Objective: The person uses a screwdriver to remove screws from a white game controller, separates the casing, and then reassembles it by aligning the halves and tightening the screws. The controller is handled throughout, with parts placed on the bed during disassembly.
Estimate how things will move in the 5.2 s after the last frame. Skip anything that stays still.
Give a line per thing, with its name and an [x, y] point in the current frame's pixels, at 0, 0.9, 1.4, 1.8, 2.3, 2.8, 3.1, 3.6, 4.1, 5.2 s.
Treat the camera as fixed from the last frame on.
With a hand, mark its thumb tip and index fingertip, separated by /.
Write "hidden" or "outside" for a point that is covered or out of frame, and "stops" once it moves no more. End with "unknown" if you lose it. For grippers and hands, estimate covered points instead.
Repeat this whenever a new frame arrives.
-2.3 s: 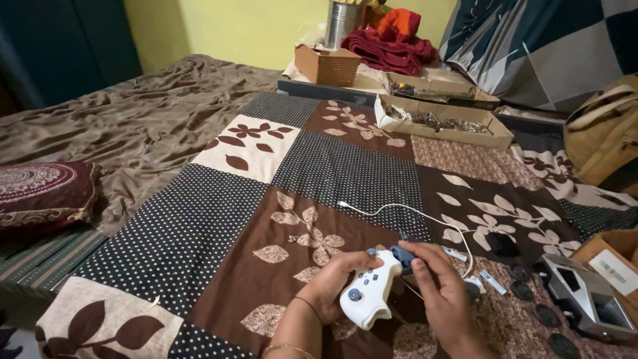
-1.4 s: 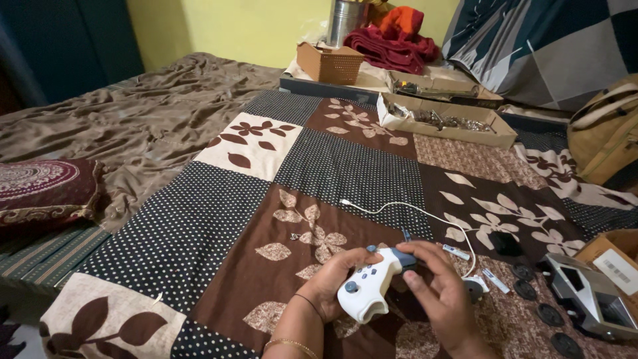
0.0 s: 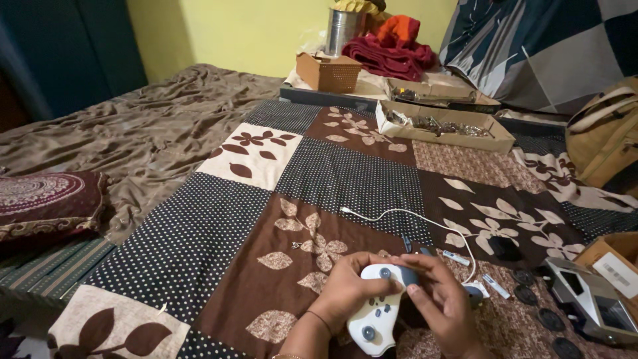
white game controller: [378, 307] [379, 305] [376, 296] [369, 289] [373, 294] [389, 279] [375, 292] [374, 301] [315, 296] [358, 324]
left hand: [394, 288]/[392, 271] [398, 286]/[392, 270] [383, 265]/[391, 252] [372, 256]/[387, 251] [380, 259]/[375, 248] [404, 294]/[393, 258] [391, 307]/[391, 256] [391, 320]/[376, 287] [384, 294]/[358, 272] [352, 286]/[356, 270]
right hand: [411, 286]/[405, 258] [417, 280]/[411, 244] [406, 277]/[405, 251] [407, 276]/[416, 245] [401, 283]/[407, 251] [424, 279]/[428, 247] [399, 291]/[405, 265] [417, 281]/[417, 252] [419, 274]/[415, 255] [396, 273]/[391, 269]

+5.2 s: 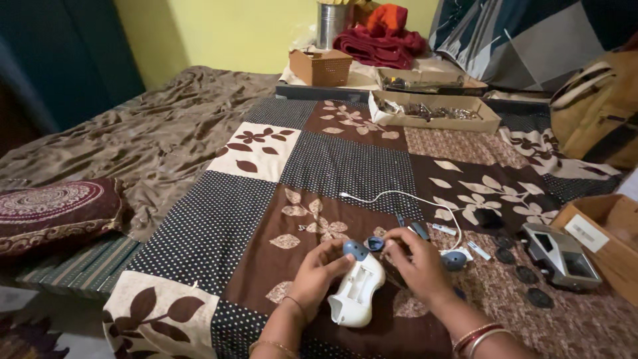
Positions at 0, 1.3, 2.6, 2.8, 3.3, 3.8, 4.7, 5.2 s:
blue-handled screwdriver: [458, 293] [458, 293] [458, 293] [458, 293] [458, 293] [449, 279] [436, 255] [423, 262]
left hand: [350, 257]/[354, 244] [338, 254]/[342, 248] [348, 261]/[354, 243] stops
right hand: [388, 244]/[384, 242] [309, 222]/[309, 224] [360, 258]/[356, 250] [357, 257]/[354, 244] [378, 254]/[373, 244] [413, 280]/[409, 259] [433, 268]/[435, 258] [417, 274]/[411, 263]

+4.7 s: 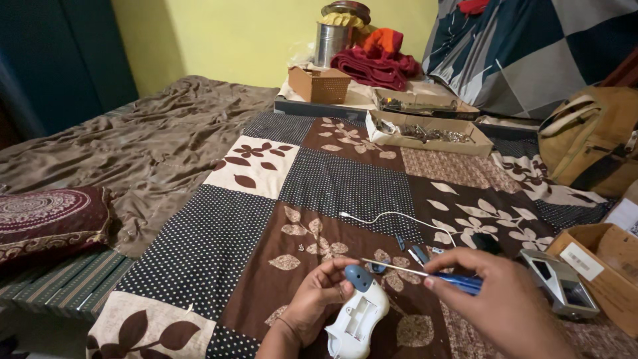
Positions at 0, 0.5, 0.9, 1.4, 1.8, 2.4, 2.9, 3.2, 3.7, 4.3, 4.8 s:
blue-handled screwdriver: [443, 279] [433, 287] [424, 291] [410, 281] [418, 277] [416, 263] [415, 262] [414, 261] [407, 263] [397, 256] [406, 259]
right hand: [443, 294]/[443, 283] [429, 301]/[421, 289] [423, 306]/[419, 295] [413, 297]/[406, 272] [407, 281]/[416, 277] [403, 261]/[414, 252] [417, 272]/[411, 256] [407, 272]/[415, 263] [411, 271]/[401, 260] [381, 254]/[394, 242] [406, 271]/[402, 257]

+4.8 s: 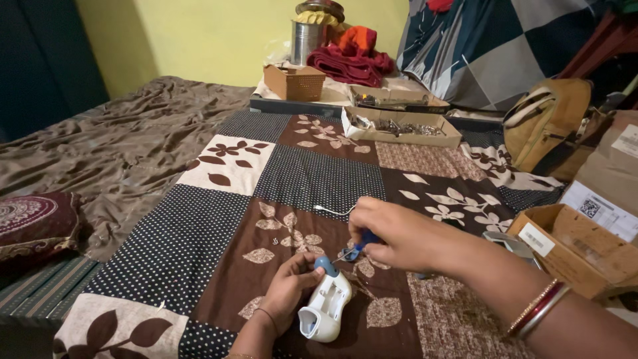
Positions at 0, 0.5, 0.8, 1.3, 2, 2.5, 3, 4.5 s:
blue-handled screwdriver: [363, 242] [365, 233] [364, 242] [363, 249] [355, 251] [366, 252] [354, 256] [359, 246]
right hand: [367, 255]/[363, 242] [354, 245]/[358, 235] [366, 256]/[363, 236] [364, 249]/[373, 242] [353, 257]/[352, 246] [369, 265]/[359, 250] [356, 254]/[360, 247] [357, 255]/[355, 245]

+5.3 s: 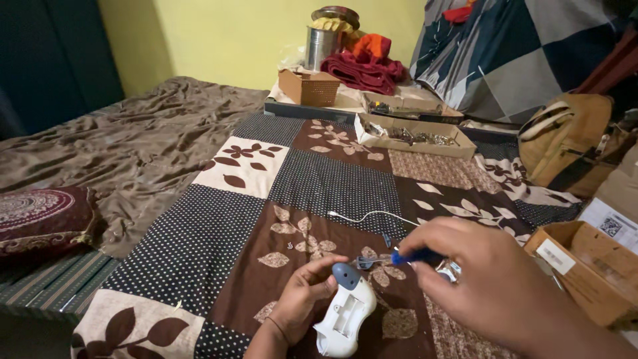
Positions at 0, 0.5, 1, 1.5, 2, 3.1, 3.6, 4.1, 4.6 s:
blue-handled screwdriver: [403, 257] [393, 271] [387, 275] [382, 280] [371, 283] [370, 282] [366, 276] [372, 258] [380, 252]
right hand: [419, 274]/[410, 255] [412, 292]/[400, 271] [409, 295]/[398, 271] [402, 302]/[395, 284] [396, 307]/[385, 288] [386, 305]/[383, 285] [362, 291]/[372, 261] [377, 273]/[371, 258] [377, 264]/[372, 237]

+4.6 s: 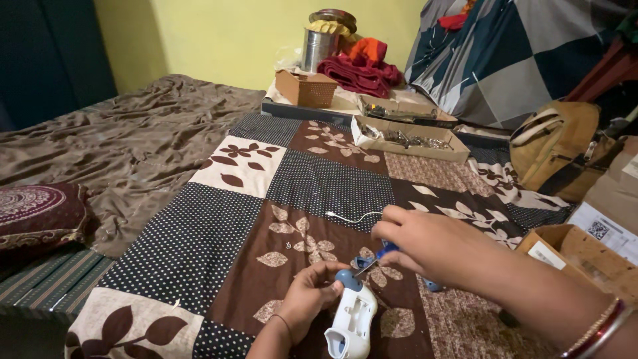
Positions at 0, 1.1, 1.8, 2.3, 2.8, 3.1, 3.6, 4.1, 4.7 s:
white game controller: [352, 316] [362, 284] [362, 282] [357, 279] [360, 280] [359, 281] [359, 283] [363, 286] [355, 291]
blue-handled screwdriver: [384, 252] [369, 260] [369, 260] [369, 260] [369, 260] [369, 260] [369, 260] [369, 260] [376, 271]
left hand: [342, 285]/[350, 270] [326, 268]/[331, 251] [338, 267]/[334, 246] [335, 266]/[330, 246] [335, 275]/[331, 252] [335, 273]/[332, 253] [331, 265]/[334, 253] [345, 286]/[339, 260] [335, 274]/[334, 254]
right hand: [380, 264]/[375, 238] [361, 304]/[368, 267] [365, 298]/[367, 273] [364, 304]/[363, 273] [364, 308]/[356, 287] [362, 310]/[353, 289] [361, 313]/[353, 292] [367, 314]/[359, 290] [387, 288]/[382, 264]

